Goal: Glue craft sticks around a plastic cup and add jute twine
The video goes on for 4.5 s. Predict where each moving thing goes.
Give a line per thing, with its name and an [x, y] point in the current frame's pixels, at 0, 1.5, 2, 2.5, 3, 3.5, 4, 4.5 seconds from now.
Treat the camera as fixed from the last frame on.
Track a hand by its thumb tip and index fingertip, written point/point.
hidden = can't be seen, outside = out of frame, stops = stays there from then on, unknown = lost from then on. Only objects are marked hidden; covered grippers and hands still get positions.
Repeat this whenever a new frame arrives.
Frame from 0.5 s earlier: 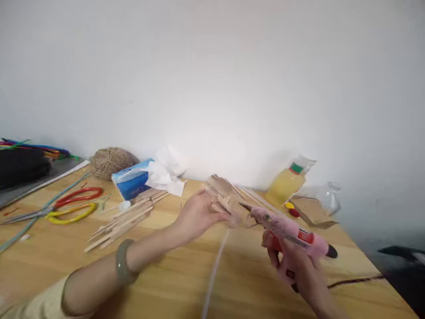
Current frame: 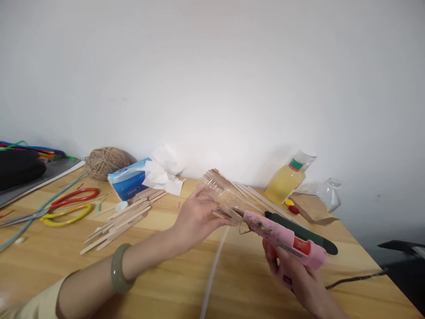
plastic cup covered with craft sticks: [222, 195] [232, 197] [232, 198] [229, 194] [217, 195] [229, 192] stops
pink hot glue gun: [286, 239] hidden hidden hidden [297, 226] [306, 219] [305, 216] hidden
left hand: [232, 222]/[231, 216] [233, 228]/[232, 226] [230, 226]/[227, 225] [226, 220]/[224, 217] [218, 213]/[216, 210] [233, 217]/[230, 202] [313, 262]/[310, 254] [298, 239]/[306, 255]

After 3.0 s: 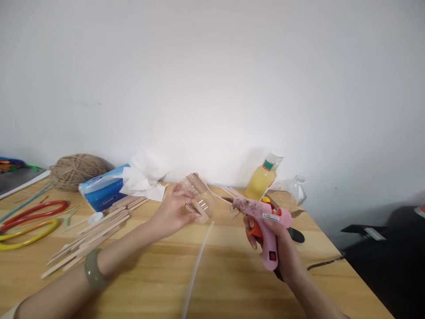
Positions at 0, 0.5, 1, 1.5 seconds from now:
plastic cup covered with craft sticks: [198, 197] [208, 193] stops
pink hot glue gun: [264, 219] [272, 212] [273, 210] hidden
left hand: [198, 214]/[196, 212] [211, 217]/[208, 202] [278, 249]/[277, 243] [266, 231]/[273, 244]
right hand: [261, 217]/[250, 221] [271, 209]/[258, 203] [273, 209]/[261, 209] unknown

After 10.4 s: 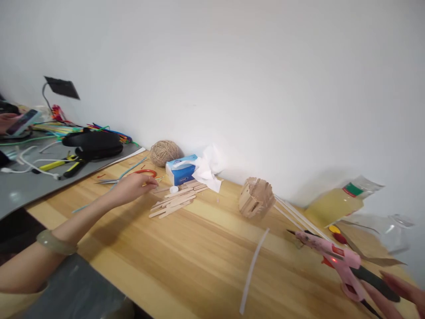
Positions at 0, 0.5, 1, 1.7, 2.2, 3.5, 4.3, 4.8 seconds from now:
plastic cup covered with craft sticks: [256, 198] [256, 198] [256, 198] [256, 198] [259, 198] [257, 198] [258, 198] [265, 193]
wooden craft stick: hidden hidden hidden [279, 213] [262, 207] [257, 201] [258, 203] [264, 198]

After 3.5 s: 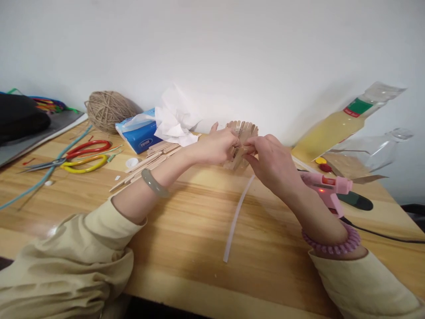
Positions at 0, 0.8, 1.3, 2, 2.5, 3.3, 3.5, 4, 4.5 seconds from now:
plastic cup covered with craft sticks: [240, 144] [242, 144] [249, 133] [265, 110] [264, 111] [259, 113] [261, 124] [274, 114] [279, 109]
wooden craft stick: [240, 147] [241, 149] [248, 141] [263, 121] [265, 123] [259, 121] [261, 122] [270, 115] [269, 115]
right hand: [250, 154]/[243, 148] [252, 152]/[242, 149] [262, 137]/[274, 114] [299, 111]/[288, 110] [295, 114]/[283, 112] [294, 115]/[279, 112] [290, 116]/[286, 108] [302, 116]/[310, 104] [296, 124]/[297, 104]

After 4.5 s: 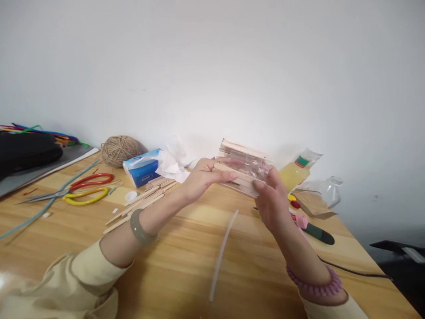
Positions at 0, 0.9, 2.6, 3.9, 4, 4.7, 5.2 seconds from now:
plastic cup covered with craft sticks: [242, 167] [213, 185] [217, 186] [235, 194] [236, 194] [236, 193] [238, 189]
pink hot glue gun: [299, 221] [299, 221] [301, 217] [288, 229] [289, 229] [294, 237] [296, 240]
left hand: [238, 174]/[243, 177] [207, 196]/[208, 204] [206, 194]/[206, 196] [231, 204]/[233, 205] [232, 204]/[234, 204] [234, 200]/[238, 197] [233, 196]/[238, 192]
right hand: [251, 179]/[252, 165] [328, 225]/[337, 216] [284, 221]/[282, 219] [271, 227]/[257, 207] [271, 228]/[258, 208] [274, 232]/[259, 213] [277, 234]/[265, 221]

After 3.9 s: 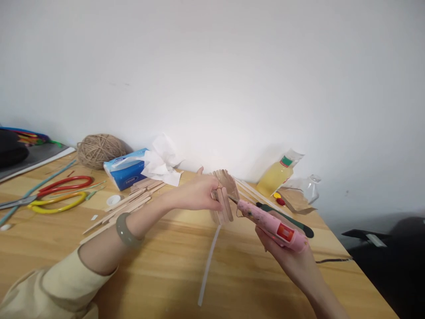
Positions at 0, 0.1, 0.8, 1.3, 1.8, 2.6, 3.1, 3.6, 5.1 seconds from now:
plastic cup covered with craft sticks: [224, 195] [225, 195] [225, 194] [227, 190] [228, 187] [225, 184] [229, 197] [226, 199] [215, 185]
pink hot glue gun: [274, 227] [275, 227] [280, 238] [286, 242] [294, 247] [292, 245] [283, 243] [276, 239] [264, 232]
left hand: [220, 205]/[222, 206] [221, 205]/[223, 205] [223, 202]/[227, 198] [222, 198]/[227, 193] [221, 196]/[228, 190] [218, 192]/[221, 188] [224, 207]/[228, 202] [219, 207]/[222, 208] [209, 193]/[211, 192]
right hand: [258, 227]/[246, 207] [259, 227]/[246, 208] [261, 231]/[248, 214] [264, 233]/[253, 221] [268, 235]/[254, 222] [270, 233]/[258, 222] [266, 235]/[260, 236] [264, 236]/[261, 236] [266, 233]/[258, 222]

